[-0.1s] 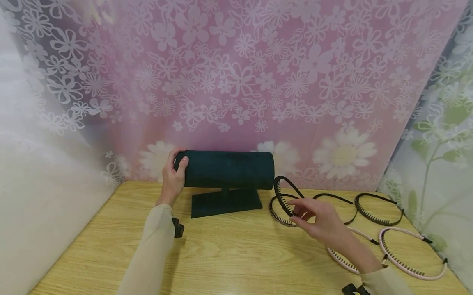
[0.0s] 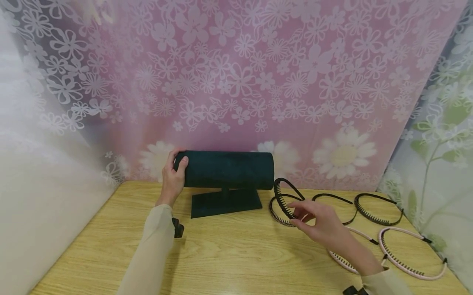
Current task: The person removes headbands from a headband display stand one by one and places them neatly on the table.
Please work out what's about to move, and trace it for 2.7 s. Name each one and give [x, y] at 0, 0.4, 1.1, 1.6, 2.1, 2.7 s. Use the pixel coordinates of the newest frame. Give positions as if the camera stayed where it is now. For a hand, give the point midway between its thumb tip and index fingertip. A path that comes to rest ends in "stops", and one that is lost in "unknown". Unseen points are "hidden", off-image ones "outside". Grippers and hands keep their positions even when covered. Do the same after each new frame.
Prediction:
black toothed headband: [287, 200] [290, 217] [290, 240] [292, 248] [293, 244] [294, 244]
right hand: [294, 215] [293, 235] [291, 259] [291, 270] [291, 263] [291, 262]

